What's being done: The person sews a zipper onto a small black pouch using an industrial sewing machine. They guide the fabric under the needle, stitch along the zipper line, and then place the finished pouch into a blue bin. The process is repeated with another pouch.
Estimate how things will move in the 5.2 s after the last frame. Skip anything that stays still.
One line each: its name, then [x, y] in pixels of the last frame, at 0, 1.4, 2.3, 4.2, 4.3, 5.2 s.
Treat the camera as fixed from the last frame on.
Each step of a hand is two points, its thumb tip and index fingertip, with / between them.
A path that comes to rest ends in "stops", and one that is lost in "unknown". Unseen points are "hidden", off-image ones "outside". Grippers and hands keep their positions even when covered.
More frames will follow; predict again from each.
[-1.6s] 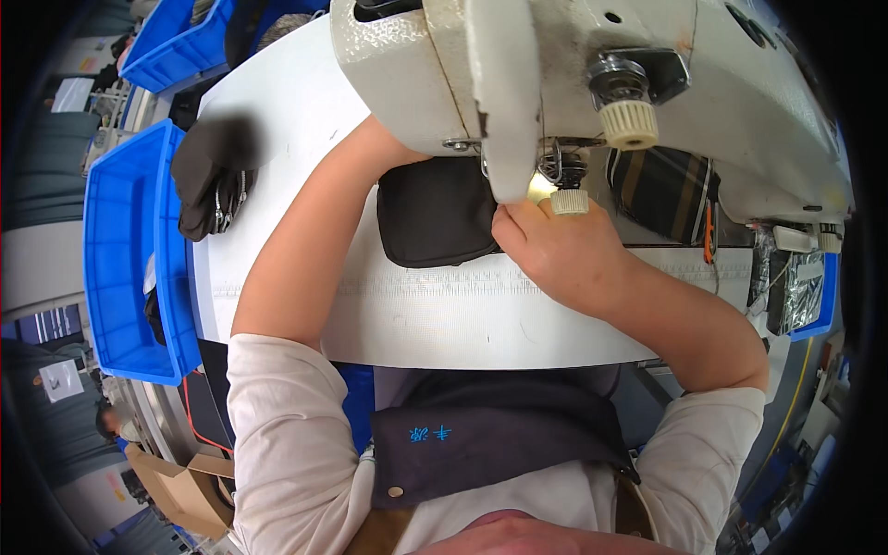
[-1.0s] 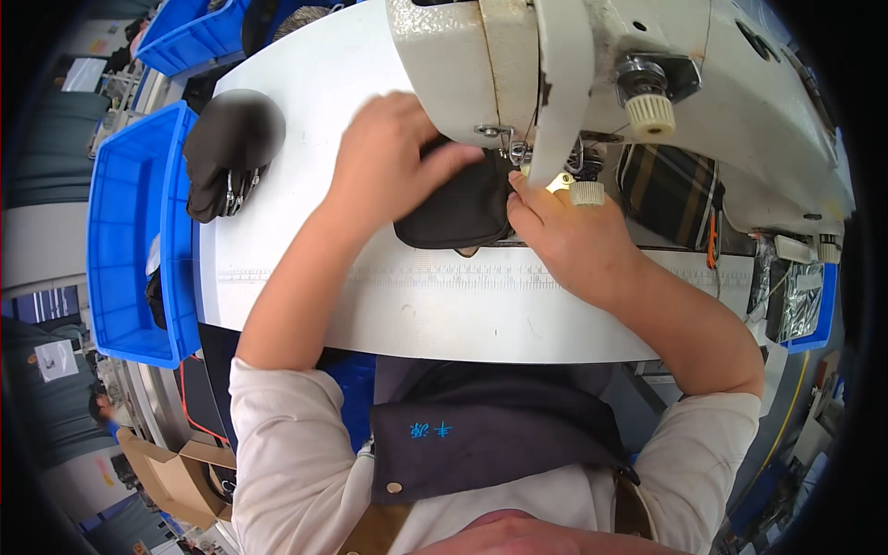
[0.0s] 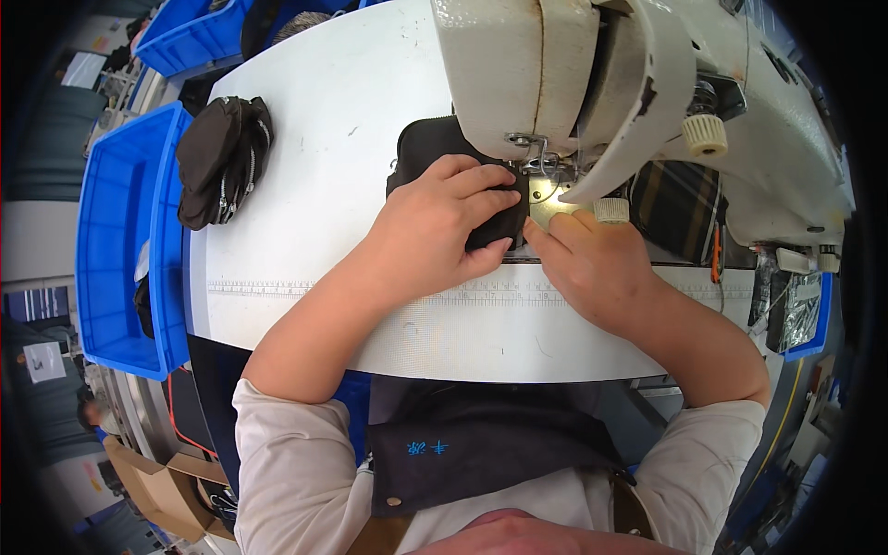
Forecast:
black zippered fabric pouch: [458, 178] [459, 168] [457, 157] [446, 150] stops
left hand: [494, 241]/[507, 197] [498, 220]/[505, 202] [499, 201]/[506, 186] [485, 209]/[488, 186] [486, 209]/[489, 187] [489, 207]/[500, 193]
right hand: [553, 257]/[533, 228] [545, 262]/[522, 234] [540, 243]/[517, 221] [543, 237]/[523, 199] stops

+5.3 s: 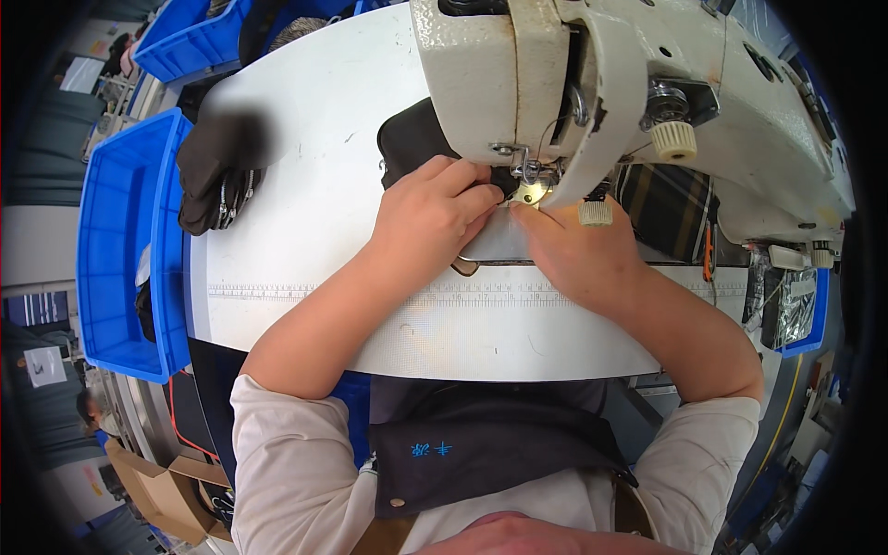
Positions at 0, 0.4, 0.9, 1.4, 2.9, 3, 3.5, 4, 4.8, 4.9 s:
black zippered fabric pouch: [440, 154] [439, 157] [438, 157] [433, 158] [435, 170] [434, 170] [434, 180] [434, 177] [434, 190] [435, 190]
left hand: [480, 211]/[493, 197] [477, 212]/[495, 198] [480, 208]/[501, 189] [475, 209]/[496, 185] [461, 230]/[481, 190] [468, 237]/[486, 193] [469, 239]/[500, 200] [472, 227]/[501, 195] [486, 236]/[507, 194] [486, 235]/[507, 191]
right hand: [539, 236]/[519, 205] [542, 233]/[521, 200] [540, 229]/[515, 200] [540, 228]/[517, 199] [532, 247]/[507, 218] [530, 250]/[506, 224] [532, 251]/[505, 226] [534, 257]/[507, 229] [541, 255]/[521, 237] [541, 251]/[523, 234]

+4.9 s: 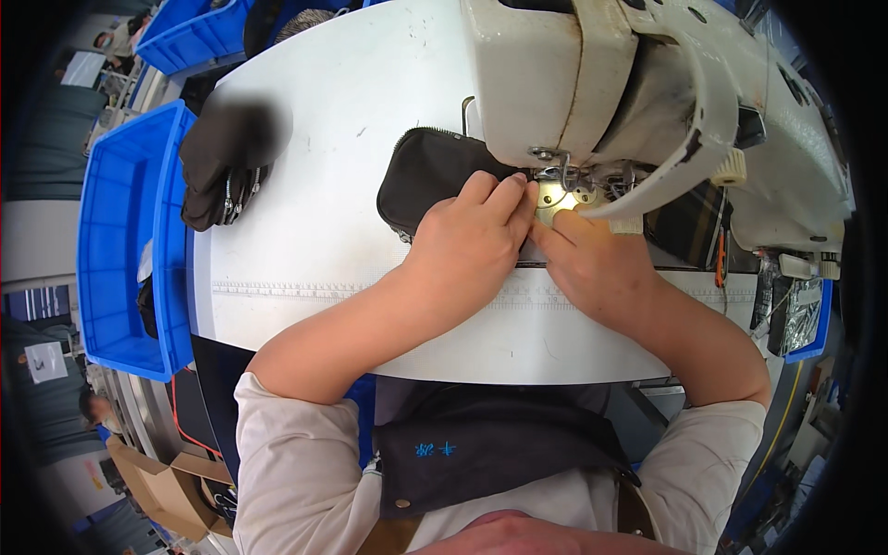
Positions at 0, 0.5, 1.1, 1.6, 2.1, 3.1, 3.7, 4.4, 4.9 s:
black zippered fabric pouch: [452, 187] [450, 187] [453, 192] [456, 187] [455, 188] [458, 173] [465, 163] [463, 172] [464, 174]
left hand: [504, 235]/[526, 191] [504, 238]/[526, 203] [510, 239]/[532, 208] [510, 236]/[528, 201] [511, 234]/[528, 207] [500, 220]/[501, 189] [508, 197]/[506, 169] [508, 190]/[513, 172] [506, 187]/[516, 166]
right hand: [558, 253]/[541, 235] [546, 281]/[531, 247] [547, 284]/[534, 254] [549, 273]/[535, 239] [545, 284]/[528, 250] [548, 244]/[538, 221] [541, 193]/[547, 185] [541, 197]/[546, 198] [537, 196]/[543, 192]

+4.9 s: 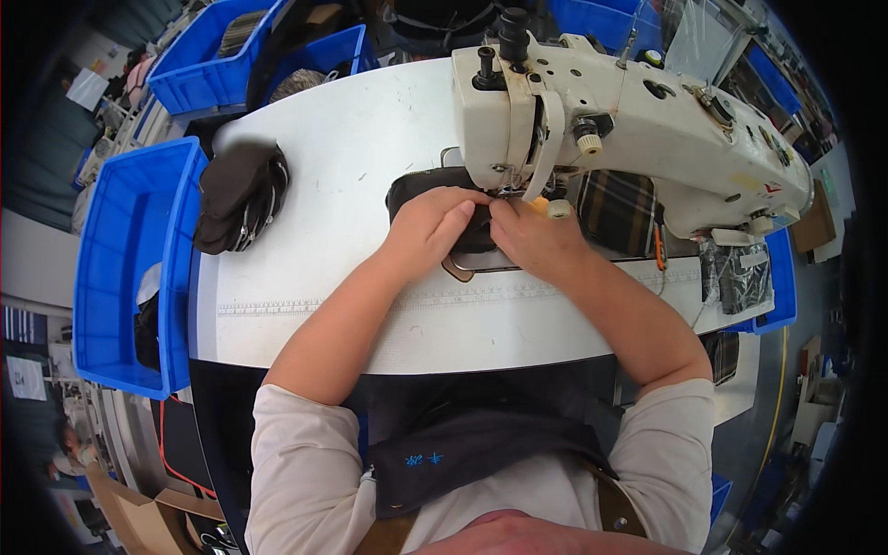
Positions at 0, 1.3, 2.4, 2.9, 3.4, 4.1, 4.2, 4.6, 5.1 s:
left hand: [475, 214]/[482, 199] [474, 238]/[486, 229] [471, 230]/[488, 216] [477, 224]/[483, 214] [477, 225]/[485, 212] [477, 217]/[484, 208] [477, 215]/[482, 207] [477, 213]/[482, 207] [481, 220]/[482, 204]
right hand: [500, 223]/[504, 219] [512, 273]/[491, 253] [514, 265]/[495, 241] [514, 262]/[489, 240] [513, 256]/[492, 238] [514, 258]/[494, 228] [512, 254]/[492, 231] [514, 254]/[491, 227] [517, 249]/[497, 225]

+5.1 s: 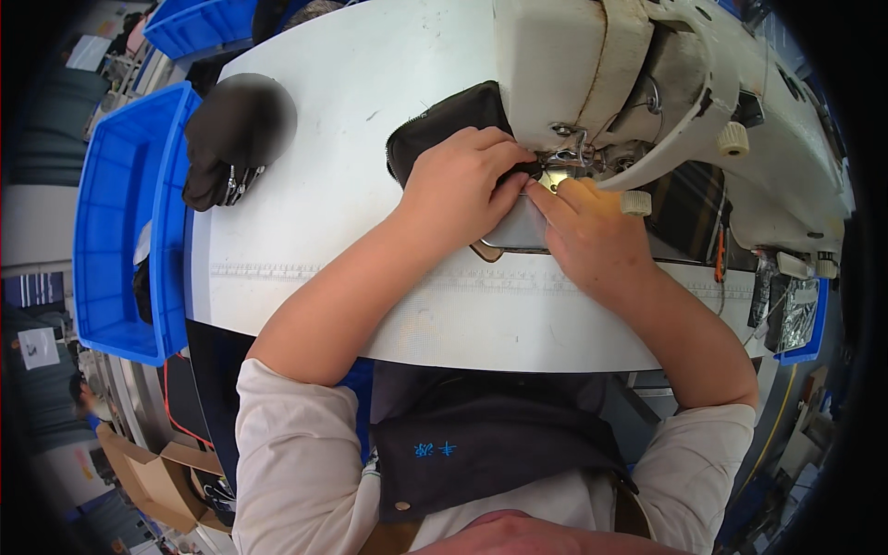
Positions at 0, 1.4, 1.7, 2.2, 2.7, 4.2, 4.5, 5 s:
black zippered fabric pouch: [458, 143] [459, 158] [461, 158] [461, 157] [458, 171] [471, 204] [477, 204] [469, 199]
left hand: [516, 181]/[520, 162] [507, 206]/[528, 184] [506, 208]/[529, 189] [508, 200]/[532, 181] [508, 196]/[534, 175] [523, 166]/[512, 158] [521, 166]/[508, 160] [502, 240]/[516, 183]
right hand: [557, 221]/[536, 189] [550, 235]/[531, 207] [551, 235]/[535, 205] [552, 236]/[535, 206] [550, 234]/[537, 211] [558, 237]/[546, 209] [562, 232]/[548, 203] [558, 254]/[538, 225]

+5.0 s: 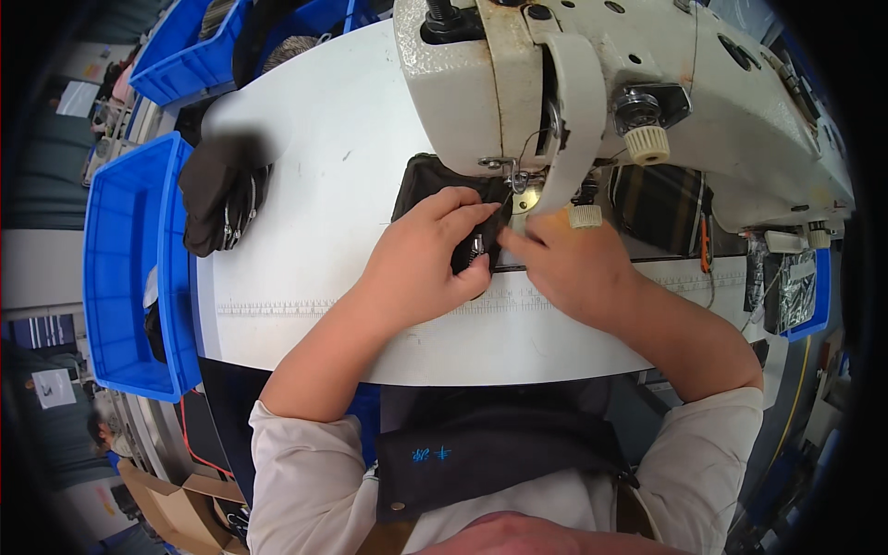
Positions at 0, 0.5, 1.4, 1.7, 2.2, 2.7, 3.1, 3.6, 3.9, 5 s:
black zippered fabric pouch: [447, 225] [450, 227] [455, 229] [456, 229] [455, 221] [455, 219] [457, 211] [456, 201] stops
left hand: [481, 261]/[488, 205] [476, 258]/[496, 213] [492, 263]/[509, 209] [491, 259]/[509, 208] [491, 254]/[503, 211] [485, 269]/[504, 227] [492, 258]/[503, 213] [481, 242]/[484, 205] [480, 225]/[502, 192] [494, 246]/[510, 222]
right hand: [540, 266]/[517, 240] [521, 291]/[503, 259] [527, 291]/[513, 260] [527, 291]/[511, 261] [532, 280]/[515, 249] [530, 298]/[515, 261] [530, 279]/[520, 250] [532, 272]/[512, 242] [531, 271]/[503, 233] [527, 294]/[512, 262]

